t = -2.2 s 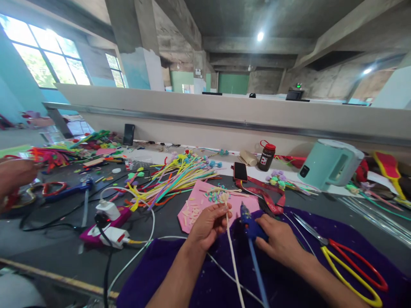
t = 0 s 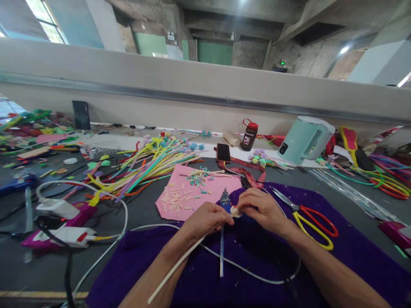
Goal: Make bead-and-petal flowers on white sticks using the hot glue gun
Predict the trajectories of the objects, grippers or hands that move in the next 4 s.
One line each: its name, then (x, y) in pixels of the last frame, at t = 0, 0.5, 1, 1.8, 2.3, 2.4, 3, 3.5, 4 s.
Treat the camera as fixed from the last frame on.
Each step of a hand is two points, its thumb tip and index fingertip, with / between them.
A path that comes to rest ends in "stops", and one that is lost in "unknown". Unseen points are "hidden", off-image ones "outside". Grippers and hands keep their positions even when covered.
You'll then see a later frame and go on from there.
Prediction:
white stick with cream flower head: (192, 249) (191, 249) (192, 249) (197, 238) (209, 234) (217, 237) (208, 237) (213, 241) (215, 229)
left hand: (231, 218)/(233, 226) (231, 220)/(233, 227) (232, 221)/(234, 228) (221, 199)/(225, 204) (221, 200)/(221, 203) (224, 202)/(223, 207) (229, 208)/(224, 214) (221, 201)/(221, 206) (214, 194)/(214, 197)
right hand: (242, 208)/(238, 211) (243, 210)/(238, 214) (242, 211)/(239, 215) (241, 206)/(233, 202) (238, 206)/(233, 204) (238, 204)/(233, 200) (239, 204)/(237, 202) (234, 198)/(230, 198) (223, 184)/(218, 182)

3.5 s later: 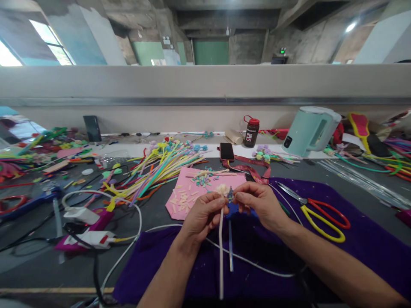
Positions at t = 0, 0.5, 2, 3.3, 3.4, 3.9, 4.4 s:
white stick with cream flower head: (220, 238) (221, 226) (222, 228) (218, 232) (217, 231) (214, 226) (220, 226)
left hand: (226, 200)/(226, 204) (218, 193)/(219, 196) (222, 195)/(223, 199) (222, 196)/(221, 201) (222, 196)/(221, 201) (208, 190)/(212, 191) (214, 194)/(219, 193)
right hand: (237, 196)/(234, 197) (226, 184)/(222, 182) (225, 186)/(223, 189) (224, 187)/(224, 192) (224, 187)/(224, 191) (225, 187)/(221, 195) (213, 209)/(217, 218)

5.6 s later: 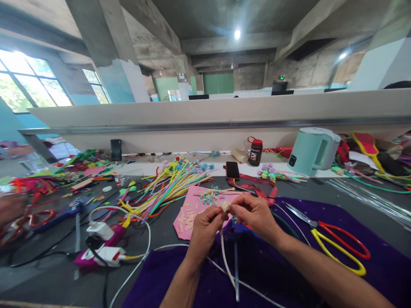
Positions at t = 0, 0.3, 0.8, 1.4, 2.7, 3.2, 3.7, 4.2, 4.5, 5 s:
left hand: (226, 215)/(229, 220) (226, 215)/(229, 221) (226, 215)/(229, 222) (218, 209)/(222, 207) (223, 214)/(223, 222) (224, 215)/(222, 224) (223, 215)/(223, 224) (224, 216)/(227, 214) (224, 217)/(228, 210) (222, 215)/(222, 215)
right hand: (232, 208)/(231, 211) (233, 207)/(231, 209) (235, 208)/(233, 213) (227, 212)/(225, 219) (220, 222)/(220, 231) (220, 224)/(221, 233) (220, 224)/(220, 232) (221, 225)/(220, 234) (223, 225)/(220, 232) (222, 221)/(223, 229)

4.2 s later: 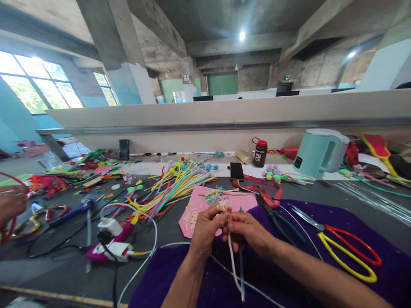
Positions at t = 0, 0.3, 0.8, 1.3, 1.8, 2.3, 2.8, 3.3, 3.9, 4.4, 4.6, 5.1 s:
white stick with cream flower head: (231, 246) (233, 245) (235, 247) (235, 247) (235, 248) (234, 248) (238, 248) (238, 248) (238, 249) (234, 251) (235, 253) (237, 254)
left hand: (229, 215)/(232, 213) (229, 217)/(233, 210) (227, 215)/(227, 214) (226, 212)/(228, 210) (226, 212)/(228, 212) (226, 212)/(226, 220) (228, 212)/(232, 210) (227, 212)/(230, 212) (226, 212)/(229, 214) (228, 217)/(230, 220) (231, 221)/(235, 223) (235, 224)/(238, 228)
right hand: (227, 224)/(225, 234) (229, 224)/(226, 232) (228, 220)/(228, 228) (227, 220)/(228, 229) (226, 221)/(228, 228) (225, 222)/(227, 230) (231, 214)/(230, 225) (228, 221)/(228, 230) (228, 221)/(227, 230) (231, 228)/(225, 214) (234, 240)/(227, 207) (234, 226)/(230, 218)

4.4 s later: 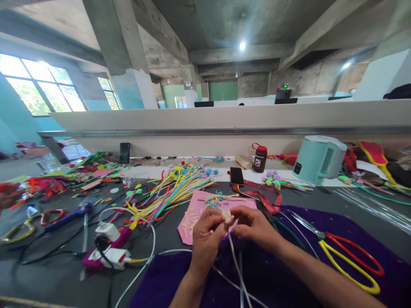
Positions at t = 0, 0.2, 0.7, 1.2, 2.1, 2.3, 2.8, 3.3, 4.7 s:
white stick with cream flower head: (234, 258) (236, 260) (238, 262) (235, 255) (243, 254) (242, 254) (239, 258) (243, 252) (219, 263)
left hand: (228, 223)/(231, 226) (232, 227)/(236, 229) (236, 230)/(239, 234) (224, 221)/(225, 227) (224, 218)/(228, 214) (225, 217)/(228, 215) (225, 218)/(225, 221) (225, 217)/(230, 214) (235, 231)/(232, 232)
right hand: (232, 234)/(226, 219) (235, 246)/(228, 212) (235, 232)/(231, 224) (226, 238)/(225, 236) (229, 229)/(227, 241) (228, 230)/(225, 242) (225, 234)/(224, 246) (231, 226)/(229, 242) (235, 233)/(231, 221)

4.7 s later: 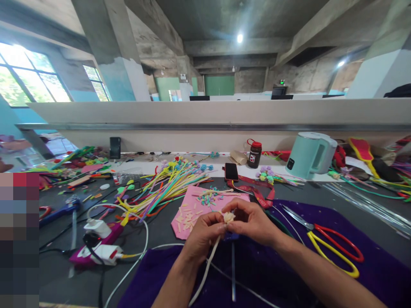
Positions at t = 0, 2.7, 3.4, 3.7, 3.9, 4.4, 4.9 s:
white stick with cream flower head: (211, 257) (210, 254) (212, 236) (214, 236) stops
left hand: (227, 226)/(225, 227) (223, 220)/(222, 218) (220, 196)/(220, 197) (221, 201)/(222, 201) (225, 203)/(226, 203) (227, 207)/(227, 207) (225, 210)/(222, 213)
right hand: (228, 227)/(223, 216) outside/(294, 291) (298, 224)/(294, 227) (275, 221)/(273, 218) (270, 220)/(270, 217) (320, 243)/(318, 239) (322, 250)/(314, 238)

